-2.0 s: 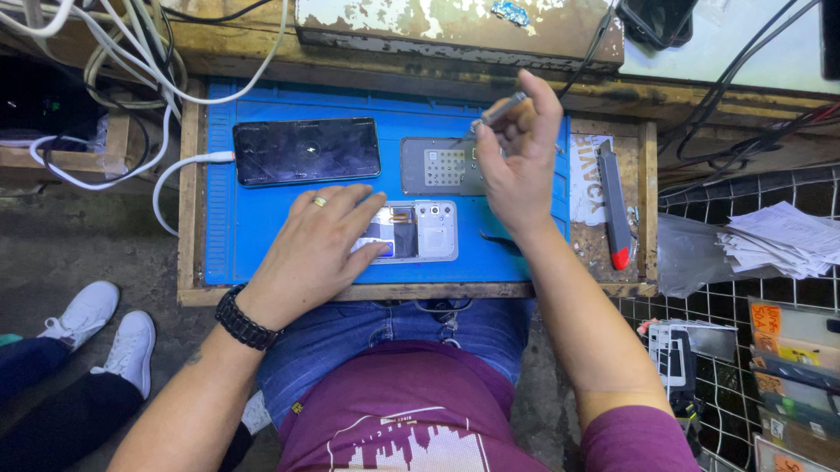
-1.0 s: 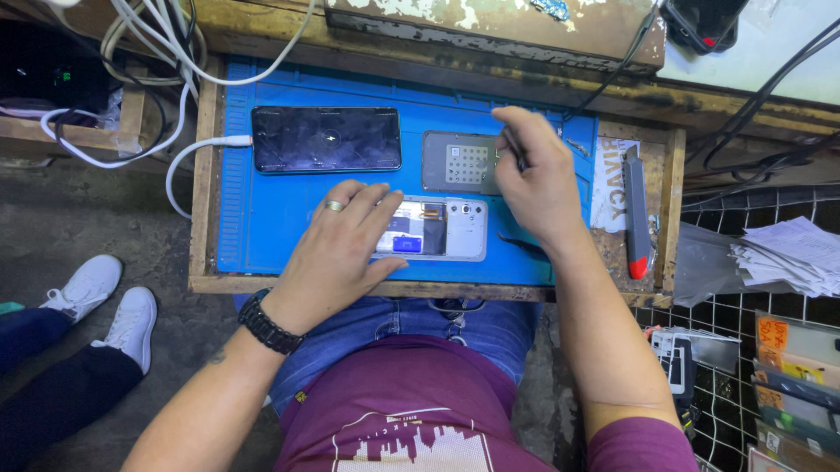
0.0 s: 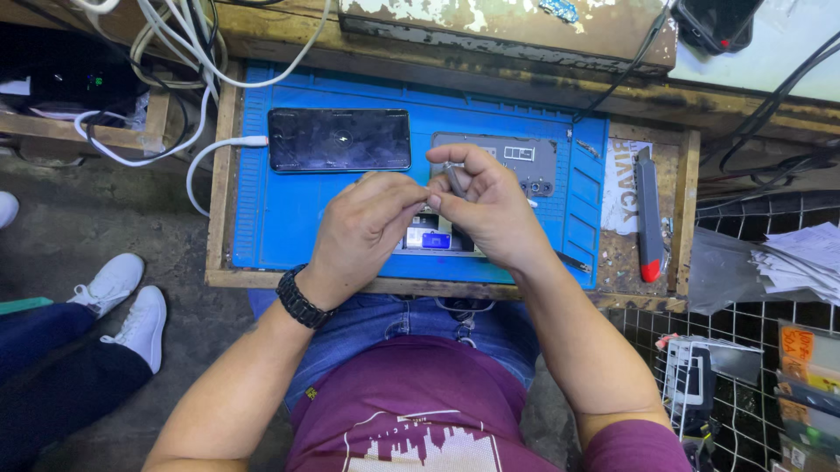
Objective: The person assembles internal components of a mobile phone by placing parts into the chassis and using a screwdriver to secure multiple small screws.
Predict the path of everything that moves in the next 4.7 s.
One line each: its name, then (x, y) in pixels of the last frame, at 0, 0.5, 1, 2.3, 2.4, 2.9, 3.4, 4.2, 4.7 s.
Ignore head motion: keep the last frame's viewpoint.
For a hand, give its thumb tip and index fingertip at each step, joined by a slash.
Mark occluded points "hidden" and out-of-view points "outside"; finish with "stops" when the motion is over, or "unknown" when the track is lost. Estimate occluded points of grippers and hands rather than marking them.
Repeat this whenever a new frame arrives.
silver precision screwdriver: (453, 180) (455, 193) hidden hidden hidden hidden hidden hidden (497, 158)
left hand: (420, 206)/(427, 192) (402, 194)/(399, 188) (376, 211)/(375, 207) (390, 242)/(394, 229) (389, 241)/(393, 229) (391, 241)/(394, 226) (390, 241)/(393, 226) (389, 242)/(392, 227) (388, 241)/(386, 233)
right hand: (431, 199)/(428, 157) (456, 203)/(445, 186) (452, 225)/(445, 207) (456, 220)/(439, 203) (457, 221)/(441, 203) (461, 210)/(451, 196) (442, 210)/(449, 201) (440, 202)/(447, 196) (489, 170)/(485, 167)

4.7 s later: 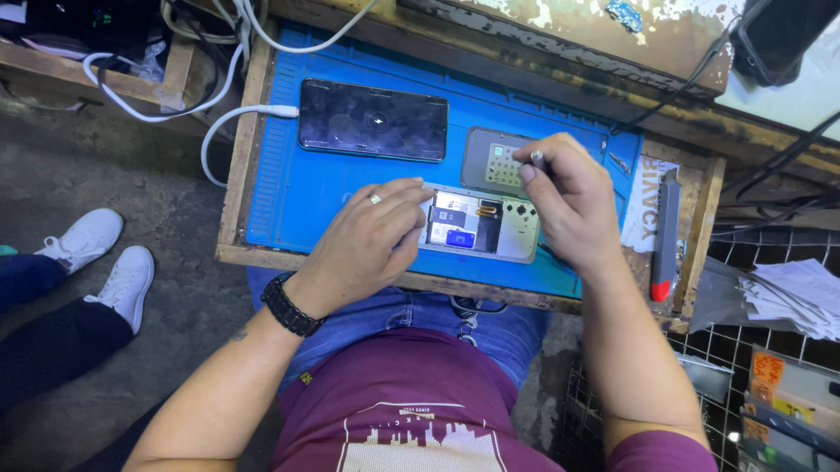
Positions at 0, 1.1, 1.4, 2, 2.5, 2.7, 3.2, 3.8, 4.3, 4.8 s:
silver precision screwdriver: (537, 159) (521, 194) (527, 182) (532, 172) (503, 170) (507, 176) (507, 176) (491, 164) (487, 157) (462, 171)
left hand: (416, 234)/(415, 225) (410, 213)/(405, 210) (405, 213)/(404, 203) (400, 231)/(399, 226) (412, 193)/(414, 189) (416, 193)/(427, 194) (420, 194)/(430, 196) (425, 197)/(425, 193) (423, 194)/(417, 191) (419, 198)/(417, 193)
right hand: (527, 170)/(524, 167) (501, 206)/(556, 177) (509, 195)/(562, 162) (511, 181)/(582, 147) (482, 186)/(549, 147) (486, 190)/(557, 149) (483, 189)/(555, 152) (462, 184)/(515, 135) (458, 174)/(512, 124) (441, 185)/(477, 142)

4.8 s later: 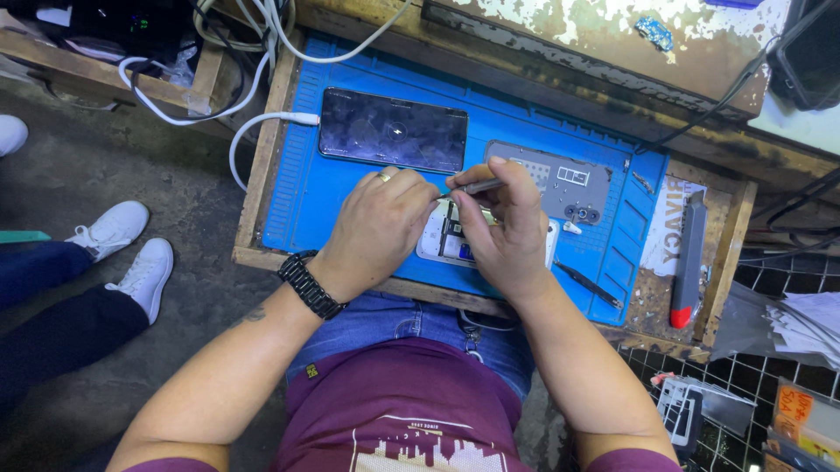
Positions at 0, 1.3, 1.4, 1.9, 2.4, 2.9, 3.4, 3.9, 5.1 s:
silver precision screwdriver: (478, 186) (484, 193) (491, 194) (535, 197) (522, 208) (523, 206) (482, 192) (466, 196) hidden
left hand: (433, 210)/(431, 204) (421, 217)/(429, 198) (427, 220)/(431, 204) (438, 193)/(442, 204) (432, 196)/(441, 211) (444, 201)/(449, 214) (419, 212)/(440, 192) (417, 218)/(436, 191) (432, 269)/(430, 229)
right hand: (456, 198)/(494, 159) (467, 200)/(497, 169) (474, 201)/(509, 170) (514, 202)/(582, 180) (503, 214)/(569, 193) (494, 212)/(562, 188) (459, 196)/(494, 168) (450, 200)/(474, 181) (447, 208)/(451, 192)

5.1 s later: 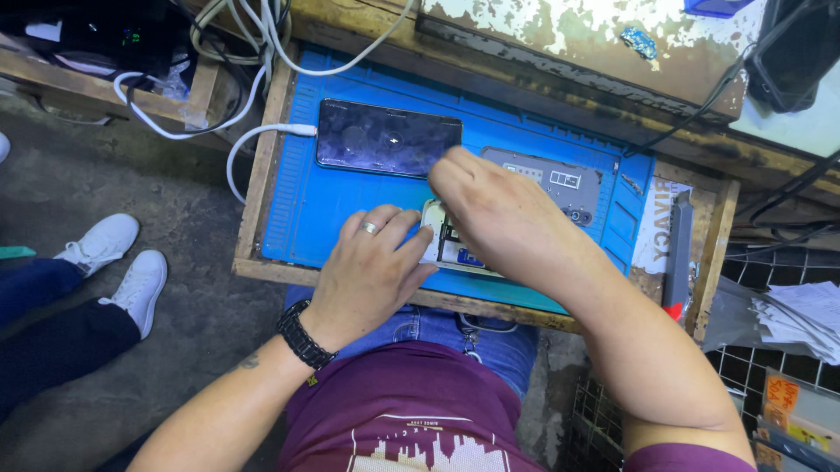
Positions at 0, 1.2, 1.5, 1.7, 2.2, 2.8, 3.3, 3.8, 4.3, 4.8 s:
silver precision screwdriver: hidden hidden hidden hidden hidden hidden hidden hidden (658, 220) (643, 277)
opened white phone chassis: (472, 249) (471, 251) (478, 249) (479, 249) (477, 248) (478, 247) (473, 253) (469, 255) (487, 243) (498, 250)
left hand: (433, 270)/(430, 231) (439, 270)/(437, 232) (435, 267)/(433, 230) (435, 269)/(433, 230) (432, 268)/(429, 231) (433, 266)/(431, 227) (434, 269)/(432, 227) (433, 270)/(432, 229) (440, 278)/(436, 219) (473, 245)/(479, 216)
right hand: (449, 210)/(452, 195) (441, 199)/(463, 193) (449, 201)/(453, 192) (439, 203)/(463, 198) (450, 206)/(456, 203) (453, 204)/(456, 198) (447, 209)/(444, 200) (445, 207)/(446, 199) (630, 219)/(689, 203) (616, 279)/(694, 270)

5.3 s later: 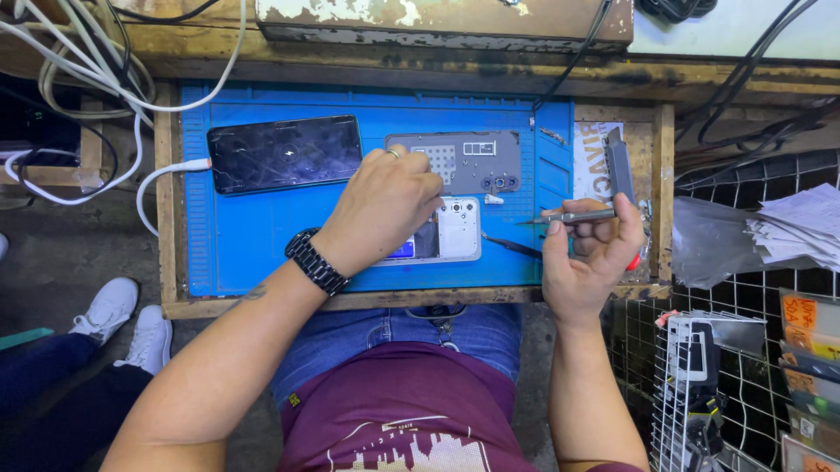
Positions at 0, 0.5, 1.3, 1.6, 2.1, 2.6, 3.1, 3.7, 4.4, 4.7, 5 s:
silver precision screwdriver: (575, 216) (577, 215) (573, 213) (580, 214) (578, 210) (574, 209) (572, 211) (556, 197) (518, 180) (490, 192) (472, 198)
left hand: (438, 205)/(425, 202) (441, 208)/(437, 197) (443, 172)/(433, 173) (422, 156)/(419, 162) (411, 173)/(403, 183) (410, 161)/(402, 165) (411, 161)/(407, 162) (412, 169)/(403, 162) (422, 177)/(417, 165) (404, 203)/(401, 189) (391, 207)/(388, 192)
right hand: (554, 226)/(619, 200) (556, 226)/(622, 199) (551, 223)/(615, 198) (559, 224)/(625, 198) (555, 221)/(621, 194) (556, 219)/(619, 192) (553, 219)/(617, 192) (537, 206)/(604, 181) (499, 189)/(566, 156) (472, 205)/(543, 172) (454, 210)/(522, 174)

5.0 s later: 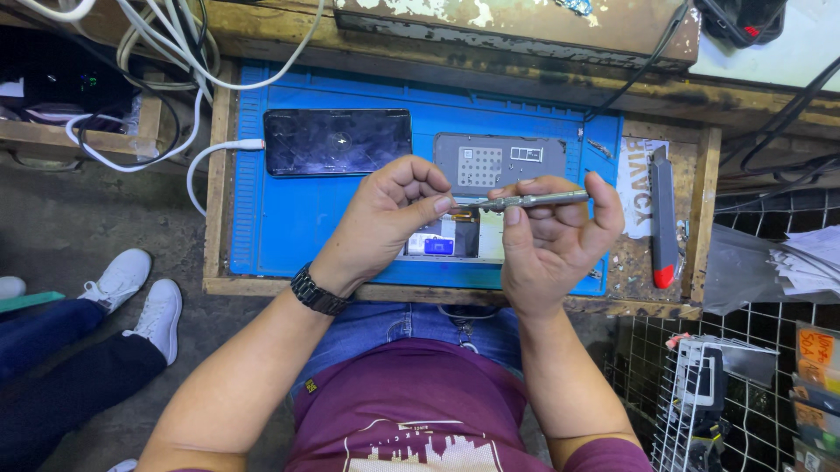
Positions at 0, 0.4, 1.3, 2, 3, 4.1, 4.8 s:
silver precision screwdriver: (533, 201) (532, 203) (430, 180) hidden hidden hidden (622, 214)
left hand: (447, 201)/(446, 187) (445, 203)/(444, 188) (383, 203)/(404, 183) (384, 217)/(397, 194) (388, 262)/(376, 231) (389, 259)/(379, 231) (458, 179)/(450, 187)
right hand: (512, 211)/(588, 183) (510, 213)/(588, 189) (421, 192)/(438, 154) (406, 205)/(418, 192) (393, 196)/(403, 183) (418, 196)/(416, 186) (604, 209)/(653, 201)

